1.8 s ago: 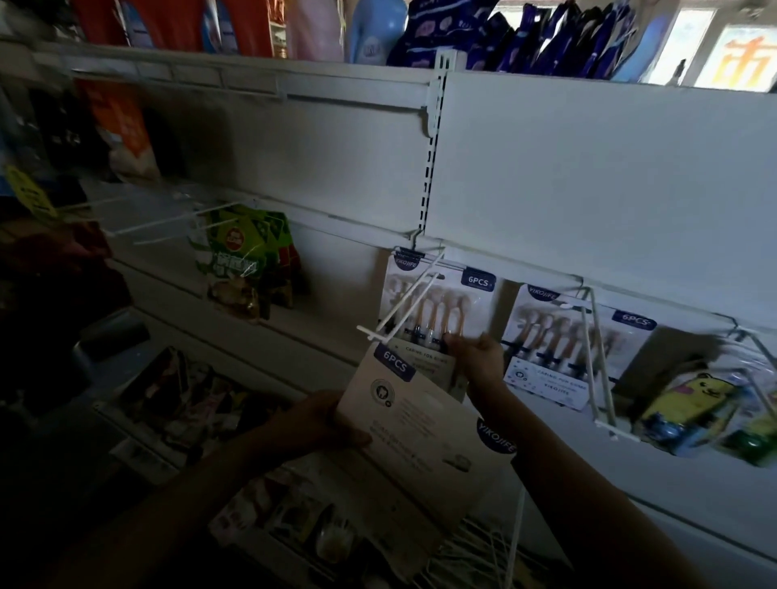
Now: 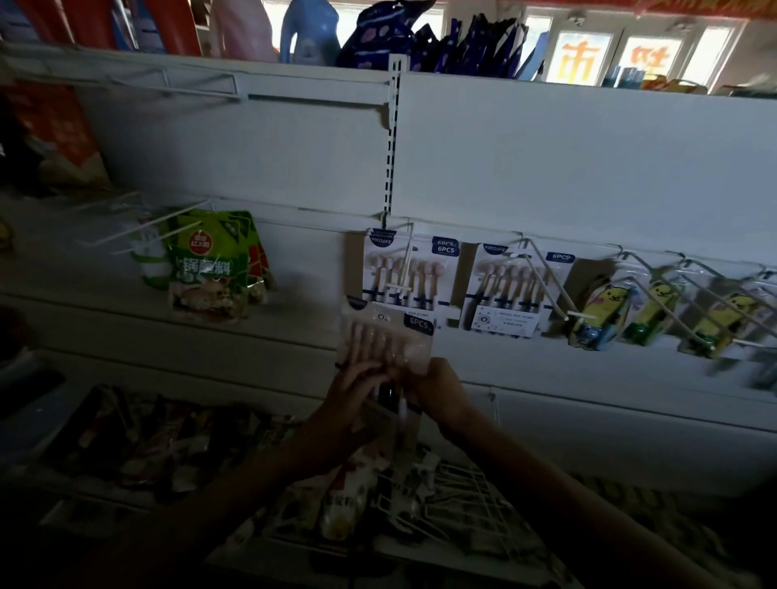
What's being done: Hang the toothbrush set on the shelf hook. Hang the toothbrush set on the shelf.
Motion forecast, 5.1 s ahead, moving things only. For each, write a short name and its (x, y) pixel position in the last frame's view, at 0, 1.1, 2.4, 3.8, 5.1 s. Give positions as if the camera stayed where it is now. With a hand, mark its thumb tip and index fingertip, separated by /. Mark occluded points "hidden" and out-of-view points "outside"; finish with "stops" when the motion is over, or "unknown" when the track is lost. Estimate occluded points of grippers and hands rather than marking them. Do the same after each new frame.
white six-piece toothbrush pack: (382, 362) (396, 345) (405, 294) (395, 297) (395, 297)
left hand: (394, 420)/(391, 373) (353, 371)/(354, 356) (371, 315)/(377, 296) (658, 446)/(668, 402) outside
right hand: (392, 371)/(389, 385) (423, 333)/(424, 336) (426, 286)/(431, 301) (706, 467)/(691, 412) outside

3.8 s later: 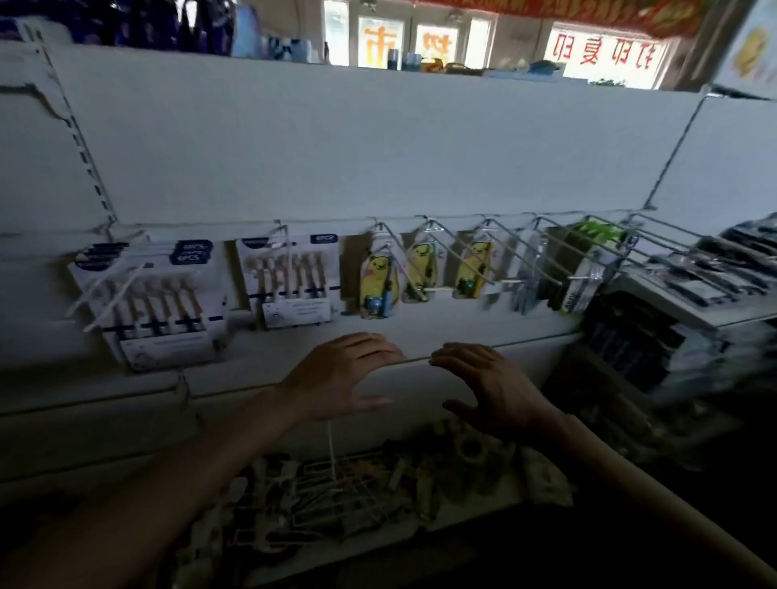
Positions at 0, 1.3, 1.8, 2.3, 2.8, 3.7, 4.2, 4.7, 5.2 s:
white six-piece toothbrush pack: hidden (675, 284) (675, 284) (668, 299) (664, 311) (649, 371) (595, 457) (424, 451) (270, 427)
white six-piece toothbrush pack: hidden (710, 274) (710, 274) (724, 288) (699, 301) (692, 363) (635, 423) (477, 410) (360, 404)
left hand: (395, 400)/(404, 355) (723, 314)/(727, 294) (733, 304)/(710, 276) (733, 314)/(697, 293) (705, 304)/(697, 302) (692, 366)/(683, 362) (646, 462)/(633, 455) (461, 451)/(431, 438) (275, 430)/(275, 424)
right hand: (439, 402)/(427, 357) (769, 309)/(760, 281) (748, 299)/(729, 270) (773, 308)/(738, 296) (734, 288)/(714, 271) (739, 349)/(712, 340) (693, 417)/(673, 411) (526, 404)/(507, 395) (397, 401)/(390, 392)

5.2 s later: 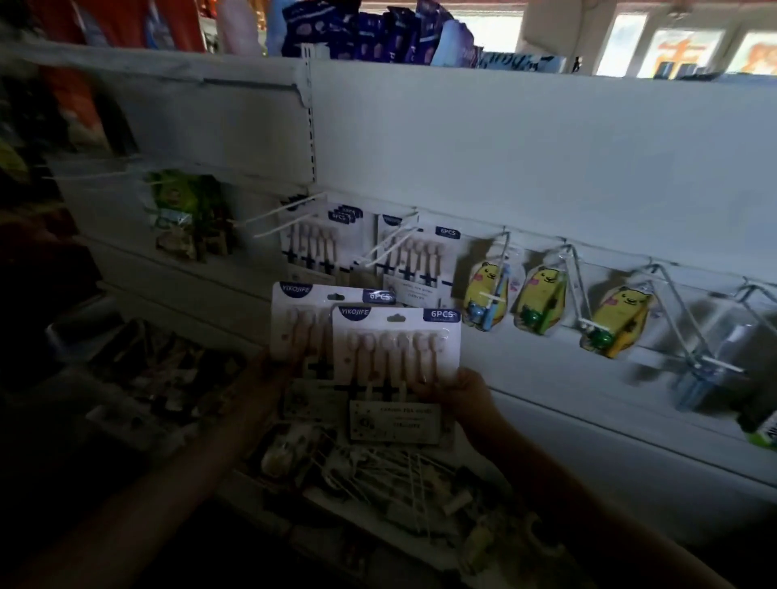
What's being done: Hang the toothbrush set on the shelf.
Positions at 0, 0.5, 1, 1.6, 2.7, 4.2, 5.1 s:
white six-piece toothbrush pack: (311, 347) (233, 277) (221, 265) (224, 252) (231, 192) (231, 192) hidden
white six-piece toothbrush pack: (396, 379) (337, 336) (321, 326) (320, 324) (315, 314) (288, 271) (308, 263)
left hand: (305, 346)/(311, 344) (235, 281)/(252, 293) (231, 276)/(240, 276) (239, 263)/(249, 264) (276, 252)/(262, 249) (258, 282)/(262, 265) (279, 270)/(281, 258)
right hand: (419, 390)/(420, 381) (337, 345)/(346, 333) (322, 334)/(326, 326) (321, 332)/(326, 325) (309, 309)/(327, 316) (294, 275)/(285, 280) (311, 262)/(308, 275)

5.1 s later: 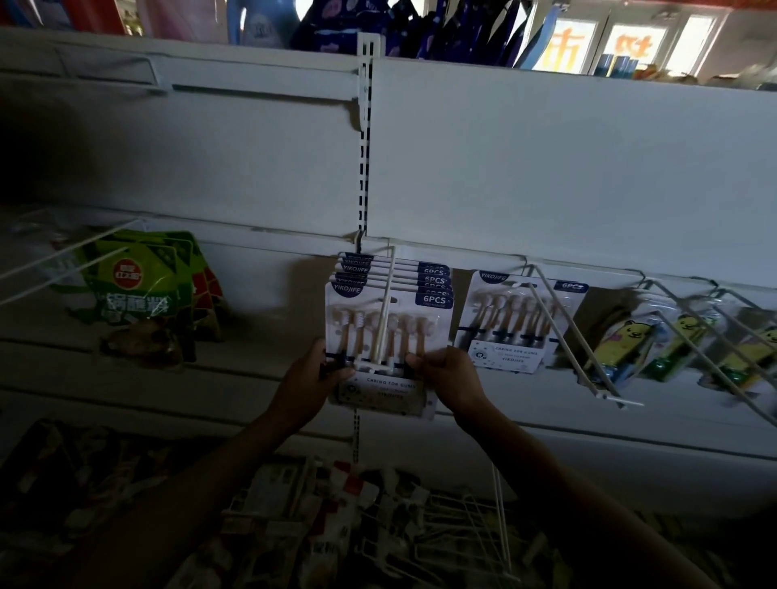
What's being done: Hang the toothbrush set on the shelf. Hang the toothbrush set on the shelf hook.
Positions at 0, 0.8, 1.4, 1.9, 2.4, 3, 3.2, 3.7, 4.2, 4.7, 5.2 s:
white six-piece toothbrush pack: (385, 349) (383, 332) stops
left hand: (351, 370)/(344, 349) (439, 448)/(455, 417) outside outside outside outside outside outside outside outside outside
right hand: (410, 356)/(408, 374) (522, 456)/(514, 418) outside outside outside outside outside outside outside outside outside

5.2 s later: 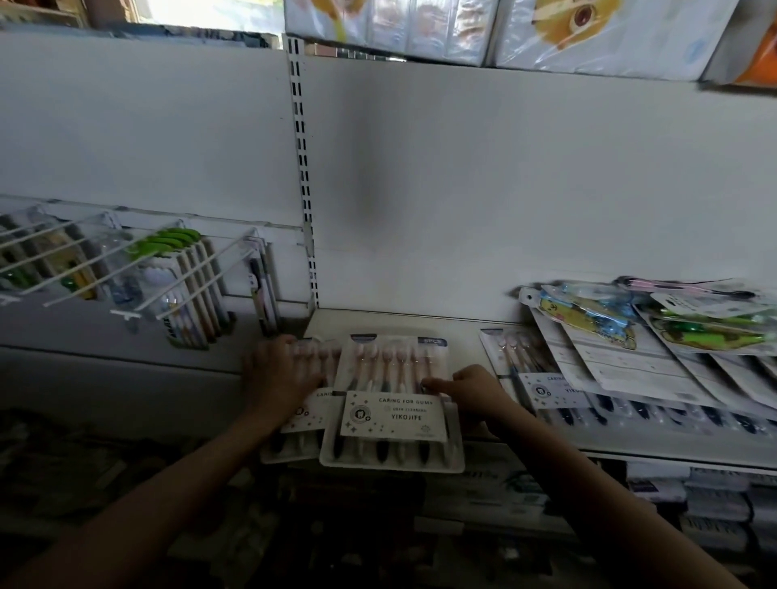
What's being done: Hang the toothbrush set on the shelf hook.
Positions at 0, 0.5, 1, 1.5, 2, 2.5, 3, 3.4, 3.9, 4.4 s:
white six-piece toothbrush pack: (308, 398) (265, 408) (91, 437) outside outside outside outside outside outside outside
white six-piece toothbrush pack: (393, 402) (358, 416) (210, 440) outside outside outside outside outside outside outside
left hand: (319, 367)/(291, 343) (270, 387)/(259, 381) (77, 428)/(84, 405) outside outside outside outside outside outside outside
right hand: (422, 380)/(450, 399) (391, 397)/(396, 390) (244, 417)/(243, 407) outside outside outside outside outside outside outside

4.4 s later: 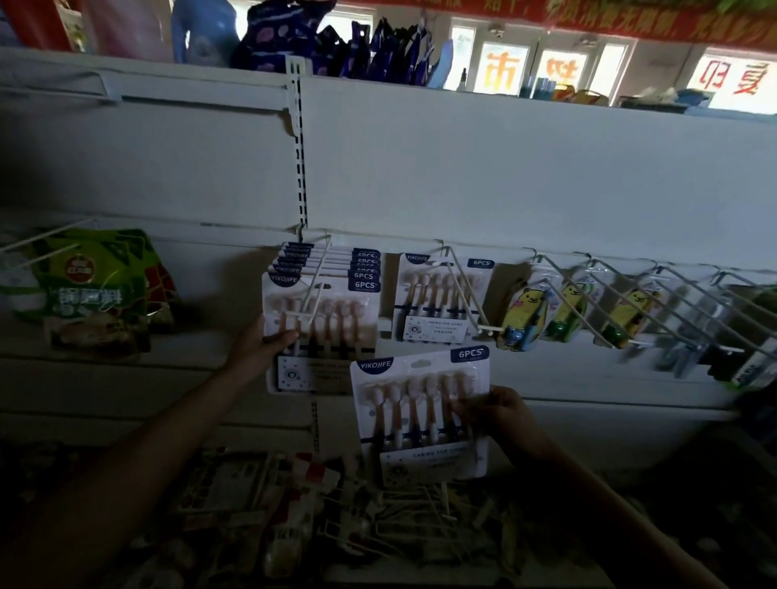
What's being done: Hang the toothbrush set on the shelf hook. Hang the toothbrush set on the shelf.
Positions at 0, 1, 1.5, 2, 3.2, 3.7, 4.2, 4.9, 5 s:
white six-piece toothbrush pack: (319, 333) (312, 303) (312, 303) hidden hidden hidden hidden hidden hidden
white six-piece toothbrush pack: (422, 415) (337, 398) (315, 378) (320, 353) (320, 337) (316, 326) (316, 326) hidden hidden
left hand: (296, 334)/(291, 316) (304, 421)/(299, 400) (275, 400)/(268, 356) (283, 365)/(280, 338) (290, 349)/(269, 325) (402, 404)/(415, 380) (676, 473)/(682, 423) outside outside
right hand: (457, 403)/(447, 407) (370, 389)/(362, 385) (344, 373)/(334, 367) (348, 347)/(344, 355) (348, 340)/(353, 354) (449, 400)/(447, 371) (743, 498)/(720, 436) outside outside

